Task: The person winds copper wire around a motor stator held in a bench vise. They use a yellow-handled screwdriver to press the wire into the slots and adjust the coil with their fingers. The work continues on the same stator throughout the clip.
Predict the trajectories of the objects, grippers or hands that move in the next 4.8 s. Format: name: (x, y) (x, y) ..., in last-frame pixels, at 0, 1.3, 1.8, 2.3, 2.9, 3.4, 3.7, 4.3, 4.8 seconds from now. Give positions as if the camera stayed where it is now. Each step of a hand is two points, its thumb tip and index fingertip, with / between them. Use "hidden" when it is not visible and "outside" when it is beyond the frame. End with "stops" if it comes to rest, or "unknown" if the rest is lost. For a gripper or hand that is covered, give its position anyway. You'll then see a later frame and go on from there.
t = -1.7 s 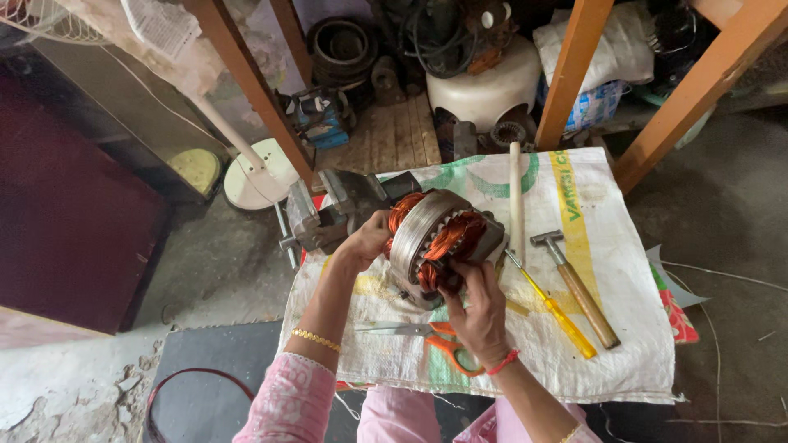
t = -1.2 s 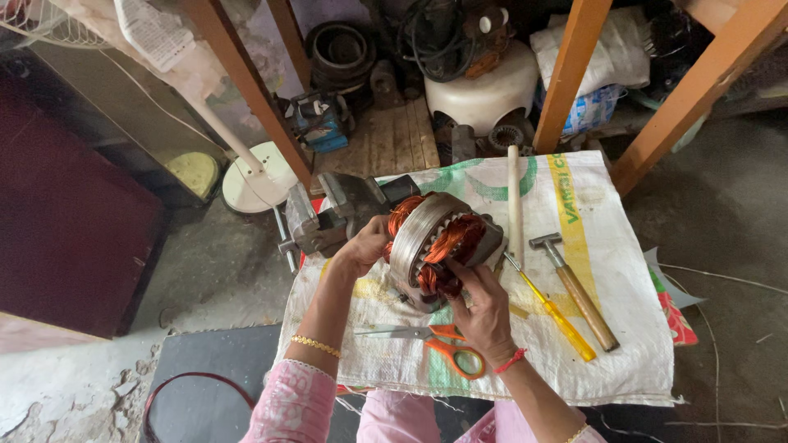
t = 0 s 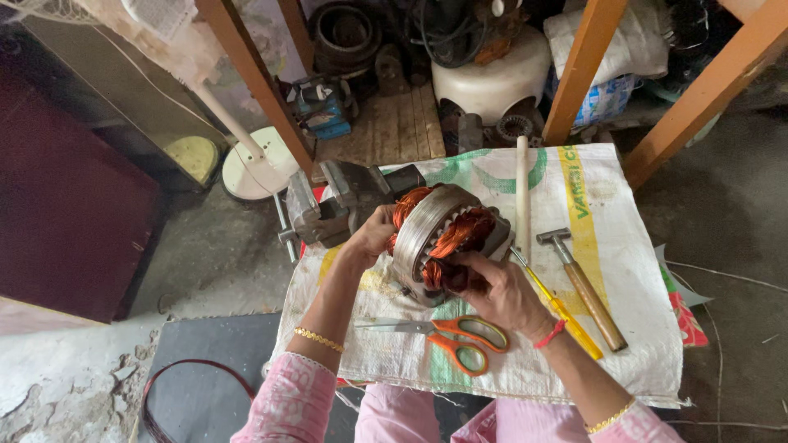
small white insulation strip: hidden hidden hidden hidden hidden (367, 328) (389, 311) (442, 351) (475, 326)
left hand: (415, 230)/(422, 221) (411, 227)/(416, 221) (413, 226)/(417, 224) (413, 225)/(417, 220) (404, 224)/(414, 217) (376, 303)/(371, 303) (397, 312)/(388, 310) (461, 343)/(458, 335) (463, 333)/(473, 327)
right hand: (449, 289)/(453, 263) (451, 282)/(457, 257) (449, 276)/(458, 261) (425, 282)/(456, 263) (548, 278)/(561, 258) (499, 272)/(492, 260) (498, 271)/(493, 264) (513, 278)/(513, 283) (481, 334)/(478, 314)

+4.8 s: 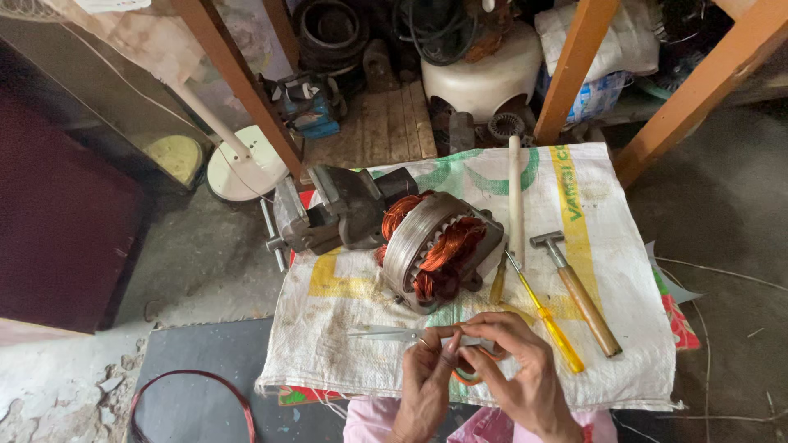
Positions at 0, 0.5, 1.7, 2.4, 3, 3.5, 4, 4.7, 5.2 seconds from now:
small white insulation strip: (465, 341) (443, 335) hidden hidden hidden hidden hidden hidden hidden
left hand: (453, 347)/(463, 340) (452, 330)/(465, 330) (411, 238)/(414, 229) (411, 229)/(408, 235) (410, 229)/(403, 236) (407, 230)/(399, 234) (394, 234)/(391, 227) (409, 228)/(403, 229) (408, 230)/(400, 217)
right hand: (471, 351)/(467, 329) (458, 339)/(458, 324) (465, 270)/(459, 262) (462, 273)/(464, 268) (461, 275)/(462, 268) (455, 278)/(456, 269) (454, 280)/(457, 276) (444, 274)/(449, 258) (454, 282)/(461, 290)

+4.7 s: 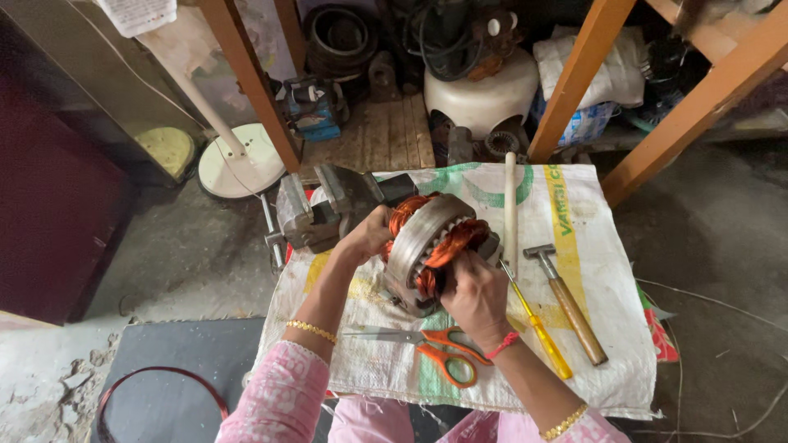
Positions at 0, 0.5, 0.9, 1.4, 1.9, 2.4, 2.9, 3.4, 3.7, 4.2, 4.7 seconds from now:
left hand: (411, 232)/(403, 233) (408, 234)/(401, 221) (408, 235)/(405, 238) (404, 234)/(403, 239) (408, 231)/(397, 226) (407, 231)/(397, 238) (408, 228)/(398, 237) (402, 232)/(394, 217) (406, 234)/(397, 234) stops
right hand: (447, 274)/(453, 260) (453, 285)/(461, 292) (460, 279)/(454, 268) (466, 283)/(455, 271) (467, 286)/(451, 271) (479, 263)/(475, 253) (465, 236)/(483, 193) (466, 247)/(494, 199) (460, 287)/(518, 202) (454, 287)/(462, 202) (451, 288)/(473, 207)

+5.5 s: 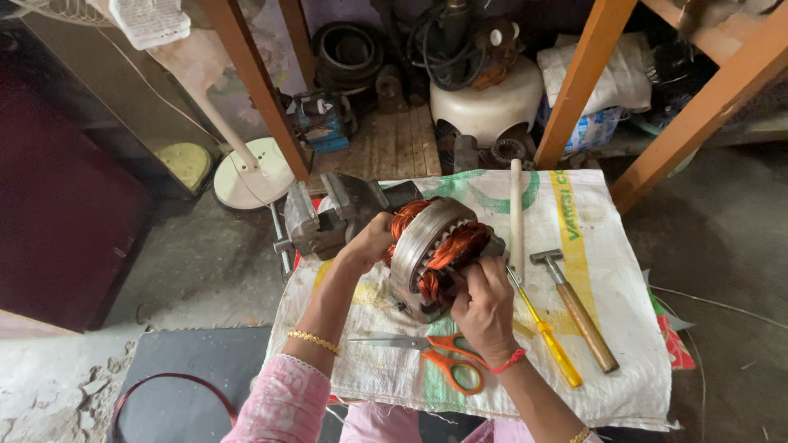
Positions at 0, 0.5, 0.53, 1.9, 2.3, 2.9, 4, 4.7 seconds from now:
left hand: (408, 239)/(402, 228) (405, 239)/(404, 228) (406, 238)/(404, 228) (408, 234)/(402, 224) (406, 234)/(403, 225) (405, 234)/(399, 235) (445, 194)/(434, 176) (476, 215)/(474, 208)
right hand: (469, 285)/(467, 277) (465, 284)/(465, 269) (465, 285)/(464, 268) (470, 283)/(451, 260) (468, 284)/(452, 268) (486, 260)/(488, 250) (454, 282)/(449, 282) (458, 288)/(450, 286)

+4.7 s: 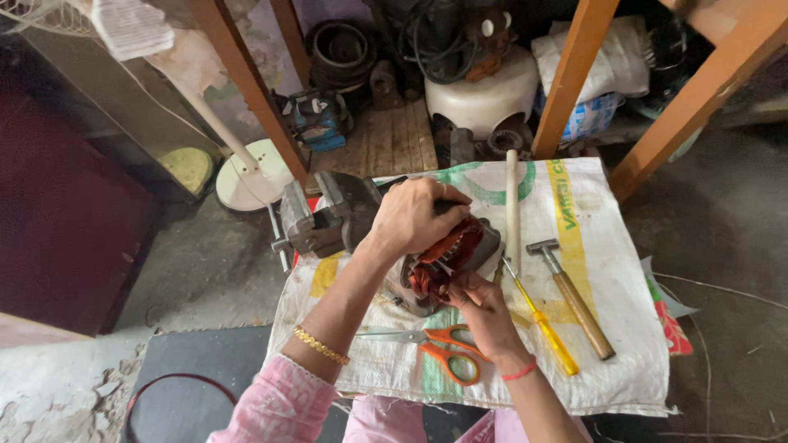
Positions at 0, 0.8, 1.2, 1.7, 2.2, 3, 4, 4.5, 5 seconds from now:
right hand: (450, 285)/(442, 283) (458, 284)/(456, 272) (448, 285)/(448, 269) (454, 280)/(449, 266) (456, 279)/(437, 261) (463, 281)/(454, 264) (460, 282)/(452, 276) (467, 285)/(455, 279) (456, 300)/(450, 280)

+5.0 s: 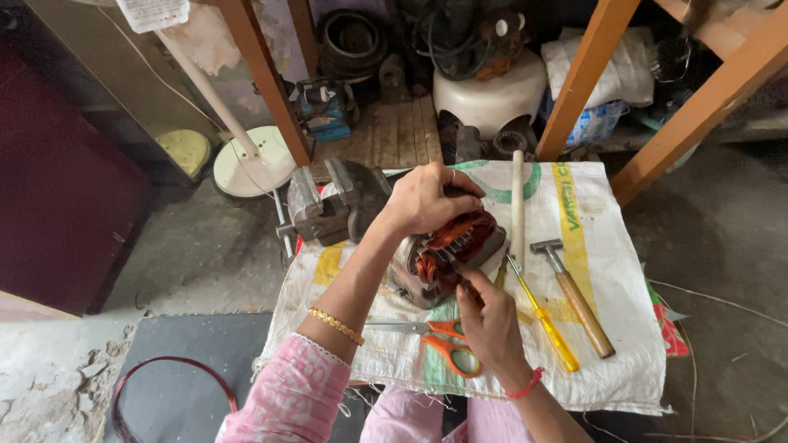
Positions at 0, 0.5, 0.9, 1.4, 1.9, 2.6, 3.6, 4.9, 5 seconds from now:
right hand: (462, 290)/(456, 270) (460, 270)/(457, 257) (453, 269)/(453, 260) (468, 264)/(520, 217) (449, 260)/(486, 195) (450, 256)/(484, 199) (464, 266)/(480, 220) (460, 273)/(451, 281) (468, 263)/(469, 271)

